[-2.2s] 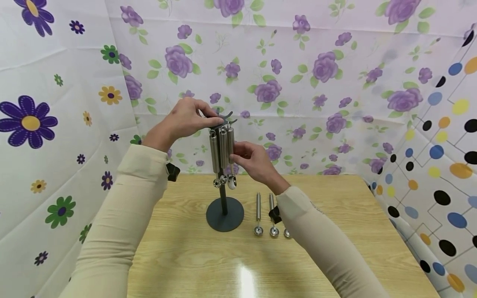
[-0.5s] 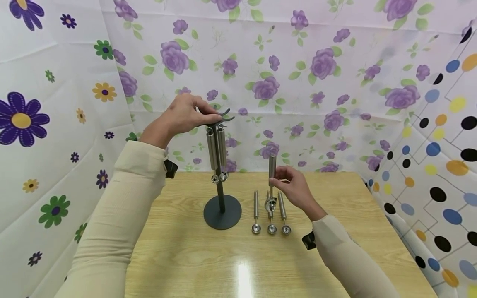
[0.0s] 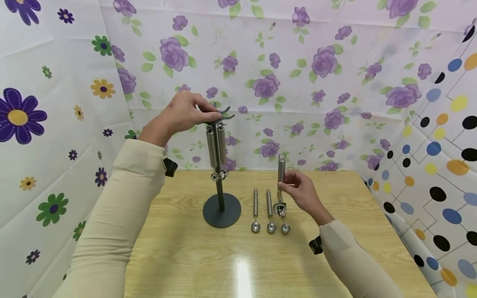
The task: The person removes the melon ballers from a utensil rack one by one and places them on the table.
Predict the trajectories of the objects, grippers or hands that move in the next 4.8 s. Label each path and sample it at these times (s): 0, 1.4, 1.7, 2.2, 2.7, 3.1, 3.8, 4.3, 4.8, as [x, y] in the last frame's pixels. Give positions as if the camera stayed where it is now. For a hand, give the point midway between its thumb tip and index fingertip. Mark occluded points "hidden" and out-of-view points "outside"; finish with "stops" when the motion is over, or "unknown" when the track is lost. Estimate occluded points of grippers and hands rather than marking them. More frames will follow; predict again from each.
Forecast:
large steel scoop: [281, 184] [300, 204] [300, 205] [299, 206] [298, 211] stops
right hand: [276, 180] [295, 198] [296, 198] [294, 196] [292, 200] [292, 203] [291, 206] [291, 206] [292, 200]

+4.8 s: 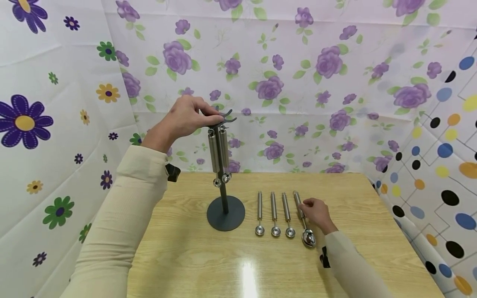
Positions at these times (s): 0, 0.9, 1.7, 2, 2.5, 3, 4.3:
small steel melon baller: [225, 153] [225, 153] [225, 153] [225, 153] [226, 150] [226, 152] [253, 167]
right hand: [297, 202] [278, 186] [250, 161] [241, 154] [225, 148] [222, 150] [248, 166]

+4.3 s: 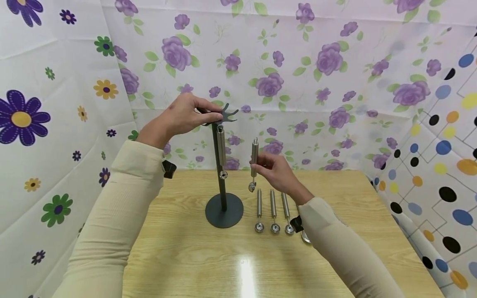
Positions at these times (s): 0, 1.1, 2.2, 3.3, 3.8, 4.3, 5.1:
small steel melon baller: [254, 165] [283, 187] [304, 197] [318, 205] [320, 211] stops
right hand: [248, 164] [275, 185] [297, 194] [311, 199] [313, 203] stops

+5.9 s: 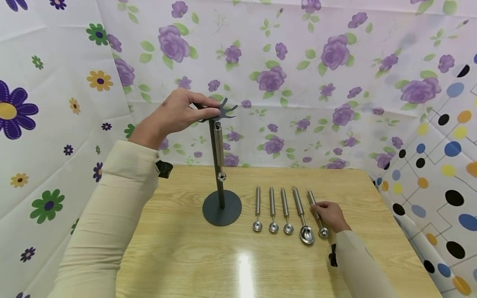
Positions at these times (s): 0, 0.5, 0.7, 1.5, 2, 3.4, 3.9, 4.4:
right hand: [308, 204] [307, 205] [306, 205] [307, 203] [311, 201] [260, 168] [249, 159] [234, 156]

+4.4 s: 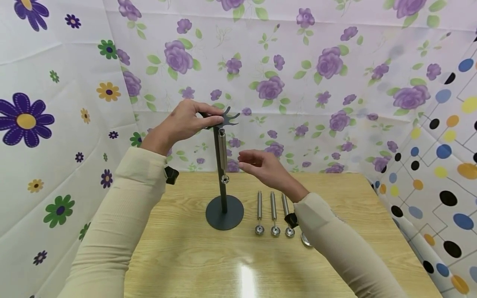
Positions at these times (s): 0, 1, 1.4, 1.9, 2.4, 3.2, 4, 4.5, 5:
small steel melon baller: [224, 156] [224, 157] [223, 159] [234, 159] [257, 169] [279, 182] [303, 185] [315, 186] [322, 192]
right hand: [236, 160] [217, 162] [216, 166] [226, 166] [249, 174] [270, 185] [293, 188] [305, 189] [312, 193]

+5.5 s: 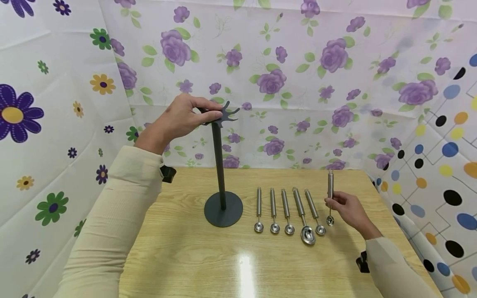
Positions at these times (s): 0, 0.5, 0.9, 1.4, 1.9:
small steel melon baller: [330, 197] [334, 206] [333, 209] [330, 211] [329, 212]
right hand: [321, 195] [325, 203] [325, 205] [323, 208] [322, 209]

